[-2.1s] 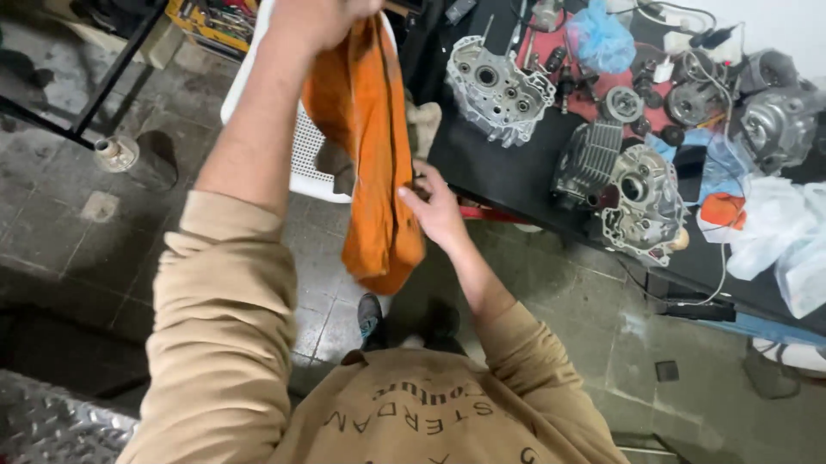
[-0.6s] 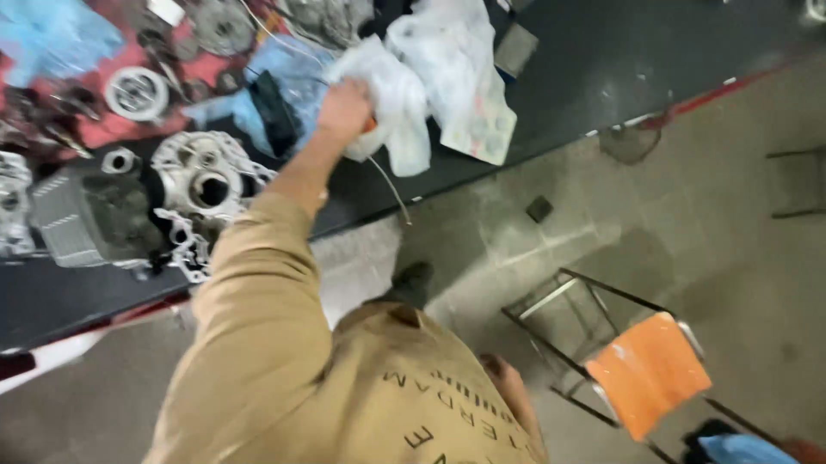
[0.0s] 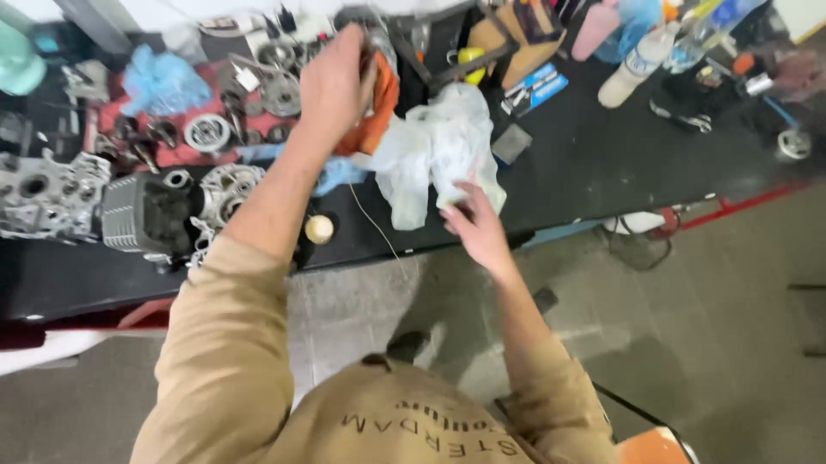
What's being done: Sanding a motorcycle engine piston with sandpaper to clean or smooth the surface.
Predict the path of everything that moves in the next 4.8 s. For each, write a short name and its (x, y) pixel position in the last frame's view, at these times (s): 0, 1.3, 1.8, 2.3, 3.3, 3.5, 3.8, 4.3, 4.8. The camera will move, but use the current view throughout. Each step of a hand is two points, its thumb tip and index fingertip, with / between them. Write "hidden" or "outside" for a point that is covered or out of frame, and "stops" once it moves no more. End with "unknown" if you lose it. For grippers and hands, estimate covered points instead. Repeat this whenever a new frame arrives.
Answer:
small red-orange rag: (374, 110) outside outside outside outside hidden hidden hidden hidden
round tan bottle cap: (319, 229) (319, 229) (319, 229) (319, 229) (319, 229) (319, 229) (319, 229) (340, 256) (366, 289)
left hand: (371, 61)/(355, 48) outside outside outside unknown
right hand: (449, 211)/(454, 190) (321, 362)/(322, 358) (175, 411)/(179, 395) (232, 411)/(243, 395) (301, 418)/(310, 404) (358, 425)/(363, 409) (421, 413)/(423, 398) (479, 340)/(483, 332) (444, 293)/(433, 283)

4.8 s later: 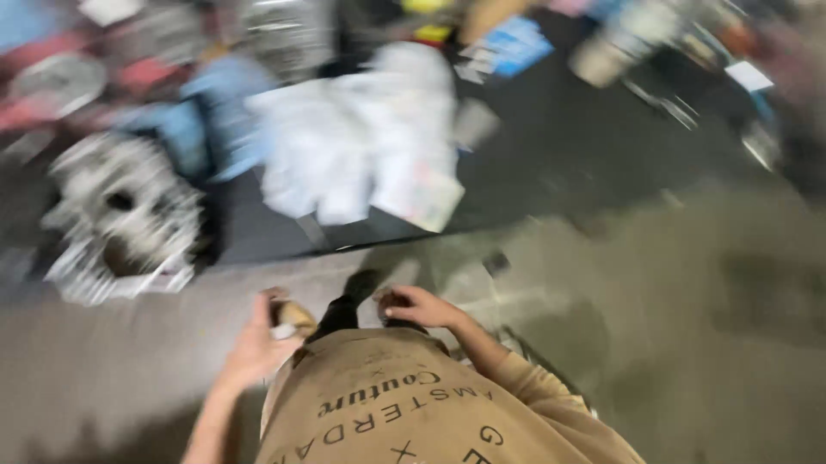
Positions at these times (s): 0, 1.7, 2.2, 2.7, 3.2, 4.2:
round tan bottle cap: (296, 316) outside outside outside outside hidden
right hand: (387, 316)/(376, 299) outside outside outside outside outside

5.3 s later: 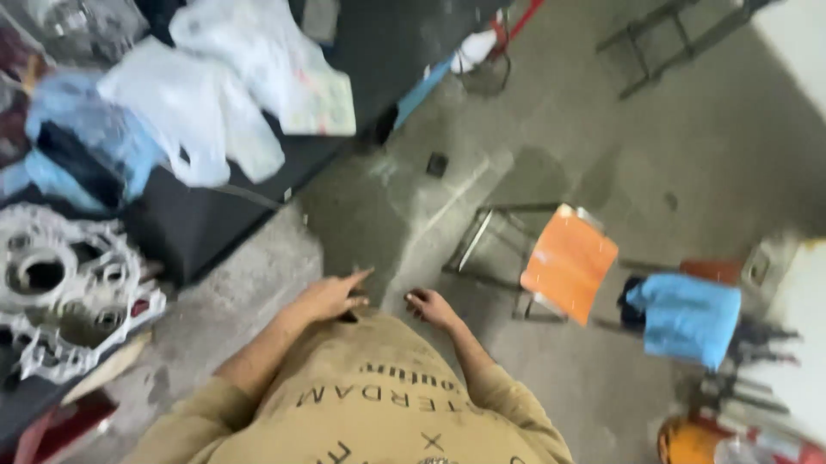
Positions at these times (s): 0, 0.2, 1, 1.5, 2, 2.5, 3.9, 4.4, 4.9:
orange gas canister: hidden hidden outside outside outside (447, 6) outside stops
gas torch head with orange knob: hidden hidden hidden outside outside outside (357, 87) (348, 126) (340, 158)
left hand: (365, 305)/(367, 282) (369, 254)/(371, 233) (388, 223)/(399, 248) (395, 95)/(388, 101) (414, 67)/(403, 68) (426, 1)/(411, 16) (377, 90)/(368, 79) unknown
right hand: (410, 295)/(406, 299) (429, 239)/(425, 242) (456, 32)/(452, 37) outside outside (454, 14)/outside outside outside outside

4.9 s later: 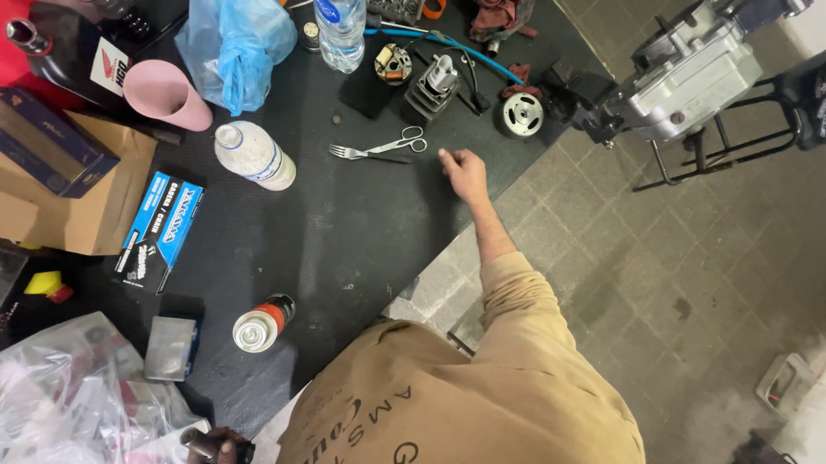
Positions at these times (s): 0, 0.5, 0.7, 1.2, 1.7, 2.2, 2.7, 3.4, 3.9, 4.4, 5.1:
gas torch head with orange knob: (213, 447) (232, 413) (243, 396) (243, 371) (236, 368) (234, 384) stops
small silver piston: (441, 72) (438, 70) (449, 67) (360, 278) (413, 282) (482, 337) (429, 392) (451, 374) (501, 372) (520, 314) (460, 274)
dark square of sandpaper: (403, 284) (403, 284) (403, 284) (403, 284) (403, 284) (403, 284) (403, 284) (407, 296) (479, 324) (493, 309) (448, 275)
left hand: (229, 436)/(225, 434) (246, 415)/(229, 410) (253, 402)/(233, 395) (239, 379)/(216, 377) (256, 383)/(250, 391) (352, 407)/(344, 403) (401, 334)/(396, 330) (403, 313)/(402, 295) (462, 326)/(467, 303) (482, 302)/(492, 297) (438, 280)/(440, 263)
right hand: (439, 152)/(447, 164) (426, 89)/(455, 52) (434, 82)/(452, 51) (359, 266)/(352, 259) (421, 278)/(409, 274) (484, 339)/(480, 331) (427, 386)/(426, 382) (458, 377)/(449, 369) (498, 373)/(505, 363) (516, 333)/(530, 302) (465, 291)/(467, 263)

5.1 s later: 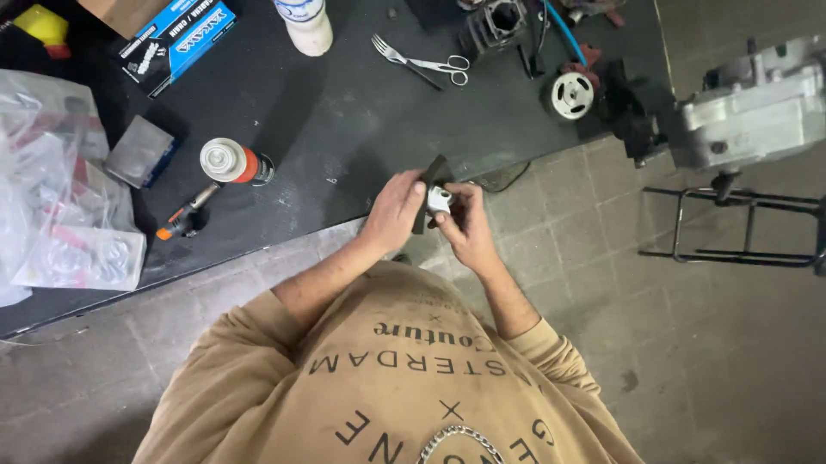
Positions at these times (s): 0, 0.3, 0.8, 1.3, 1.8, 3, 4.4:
small silver piston: (440, 200) (439, 175) (425, 152) (404, 160) (408, 132) (416, 124) (459, 120)
dark square of sandpaper: (429, 187) (427, 155) (427, 137) (410, 144) (404, 108) (411, 102) (382, 140)
left hand: (417, 180)/(426, 173) (423, 162)/(422, 154) (415, 131)/(420, 153) (399, 133)/(405, 155) (398, 119)/(392, 106) (402, 106)/(401, 117) (355, 101)/(387, 121)
right hand: (437, 213)/(451, 188) (430, 186)/(442, 170) (419, 164)/(433, 144) (408, 162)/(416, 139) (407, 134)/(418, 129) (413, 127)/(425, 116) (481, 115)/(454, 104)

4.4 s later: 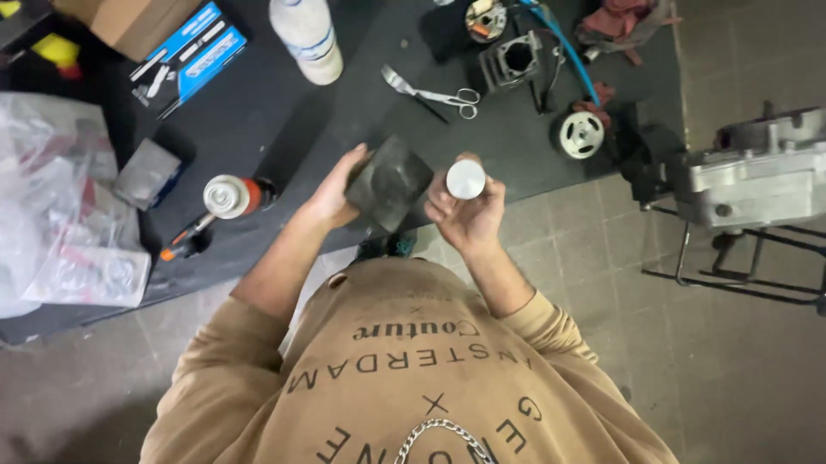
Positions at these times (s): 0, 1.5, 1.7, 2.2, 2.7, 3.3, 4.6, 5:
small silver piston: (465, 179) (423, 174) (406, 159) (398, 162) (403, 145) (405, 136) (394, 157) (391, 165)
dark square of sandpaper: (388, 183) (485, 155) (433, 164) (417, 177) (426, 156) (427, 146) (407, 158) (406, 171)
left hand: (364, 147)/(394, 166) (417, 198)/(421, 151) (415, 186)/(410, 142) (404, 169)/(395, 146) (411, 164)/(401, 142) (412, 155)/(400, 128) (398, 178)/(393, 142) (396, 177)/(392, 142)
right hand: (487, 176)/(460, 163) (477, 173)/(497, 149) (438, 186)/(435, 133) (429, 194)/(418, 137) (437, 194)/(424, 138) (436, 190)/(423, 132) (424, 177)/(410, 143) (422, 173)/(411, 139)

